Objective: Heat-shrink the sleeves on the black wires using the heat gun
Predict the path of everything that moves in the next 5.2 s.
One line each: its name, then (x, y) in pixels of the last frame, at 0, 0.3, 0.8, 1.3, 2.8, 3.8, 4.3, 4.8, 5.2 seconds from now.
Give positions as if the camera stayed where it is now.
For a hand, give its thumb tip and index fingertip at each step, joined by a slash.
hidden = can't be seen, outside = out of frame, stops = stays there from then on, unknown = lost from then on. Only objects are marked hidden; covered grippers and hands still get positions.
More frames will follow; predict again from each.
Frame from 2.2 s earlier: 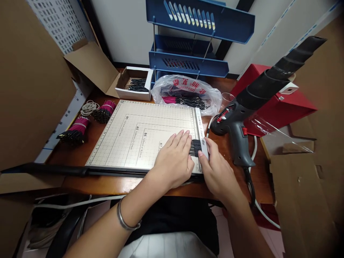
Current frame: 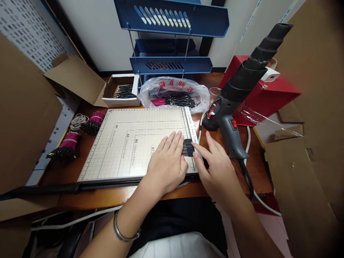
row of black sleeved wires: (187, 148) (187, 147) (187, 147) (188, 147) (180, 148) stops
left hand: (184, 156)/(183, 137) (184, 156)/(183, 137) (183, 156)/(183, 136) (185, 156)/(184, 135) (162, 157)/(164, 158) (162, 156)/(165, 159) (163, 156)/(165, 159) (163, 156)/(164, 159) (159, 155)/(159, 149)
right hand: (195, 155)/(190, 144) (194, 161)/(191, 147) (194, 161)/(189, 147) (195, 155)/(195, 139) (193, 153)/(196, 139) (195, 160)/(196, 141) (195, 156)/(196, 142) (196, 159)/(198, 144) (186, 156)/(183, 137)

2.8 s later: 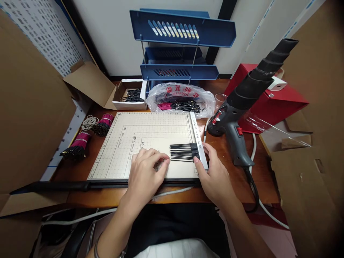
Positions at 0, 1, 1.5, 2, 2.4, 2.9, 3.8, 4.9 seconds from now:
white printed paper strip: (199, 140) (200, 141) (199, 140) (199, 140) (198, 133) stops
left hand: (167, 160)/(169, 162) (168, 159)/(170, 162) (168, 159)/(170, 162) (168, 159)/(169, 162) (165, 158)/(165, 152) (167, 159)/(169, 160) (170, 155)/(170, 162) (171, 160)/(174, 164)
right hand: (197, 158)/(201, 144) (200, 165)/(201, 146) (200, 161)/(201, 147) (201, 164)/(203, 149) (191, 161)/(188, 141) (178, 167)/(181, 146) (188, 162)/(187, 162) (184, 173)/(171, 172)

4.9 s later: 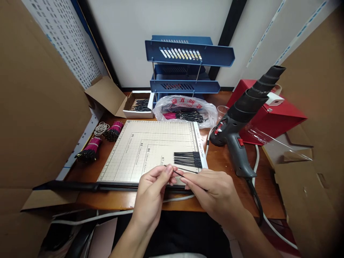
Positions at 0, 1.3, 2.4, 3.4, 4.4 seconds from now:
left hand: (175, 166)/(178, 170) (176, 172)/(174, 170) (170, 171)/(170, 162) (199, 190)/(194, 168) (197, 181)/(193, 158)
right hand: (186, 179)/(175, 177) (194, 180)/(189, 184) (191, 169)/(188, 169) (203, 170)/(200, 160) (204, 163)/(204, 152)

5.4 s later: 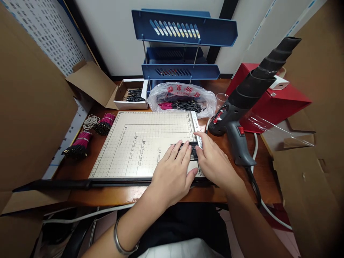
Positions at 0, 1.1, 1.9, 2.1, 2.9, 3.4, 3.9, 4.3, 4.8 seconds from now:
row of black sleeved wires: (192, 150) (193, 151) (194, 151) (194, 151) (193, 151) (192, 152) (188, 151) (180, 152) (179, 158)
left hand: (198, 169)/(192, 147) (197, 169)/(192, 147) (196, 169)/(192, 148) (197, 169)/(192, 148) (202, 174)/(193, 148) (204, 175)/(193, 148) (186, 168)/(182, 142) (177, 137)/(183, 134) (193, 142)/(196, 145)
right hand: (199, 145)/(193, 135) (199, 144)/(196, 144) (198, 155)/(198, 143) (199, 155)/(199, 144) (199, 144)/(200, 134) (199, 141)/(199, 131) (191, 157)/(194, 137) (166, 166)/(183, 140) (166, 165)/(181, 142)

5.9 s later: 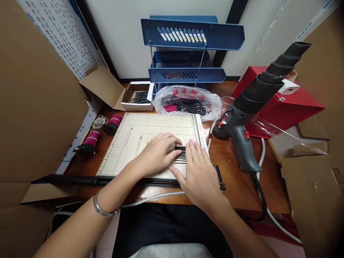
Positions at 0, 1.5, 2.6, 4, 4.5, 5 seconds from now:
row of black sleeved wires: (181, 155) (183, 152) (191, 154) stops
left hand: (179, 151)/(181, 149) (191, 178)/(186, 151) (194, 182)/(186, 151) (195, 184)/(186, 151) unknown
right hand: (169, 168)/(187, 144) (177, 169)/(185, 145) (203, 157)/(204, 142) (202, 146)/(200, 135) (201, 144)/(201, 133) (204, 143)/(204, 132)

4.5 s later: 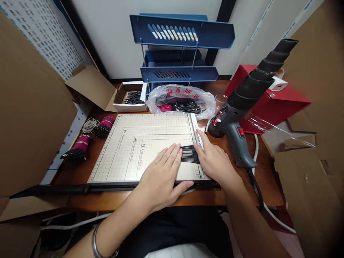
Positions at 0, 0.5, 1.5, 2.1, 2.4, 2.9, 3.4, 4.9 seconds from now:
right hand: (197, 143)/(197, 131) (200, 142)/(199, 131) (200, 160)/(202, 138) (204, 153)/(203, 139) (204, 153)/(203, 140) (205, 153)/(203, 141) (206, 153)/(204, 141) (199, 157)/(199, 141)

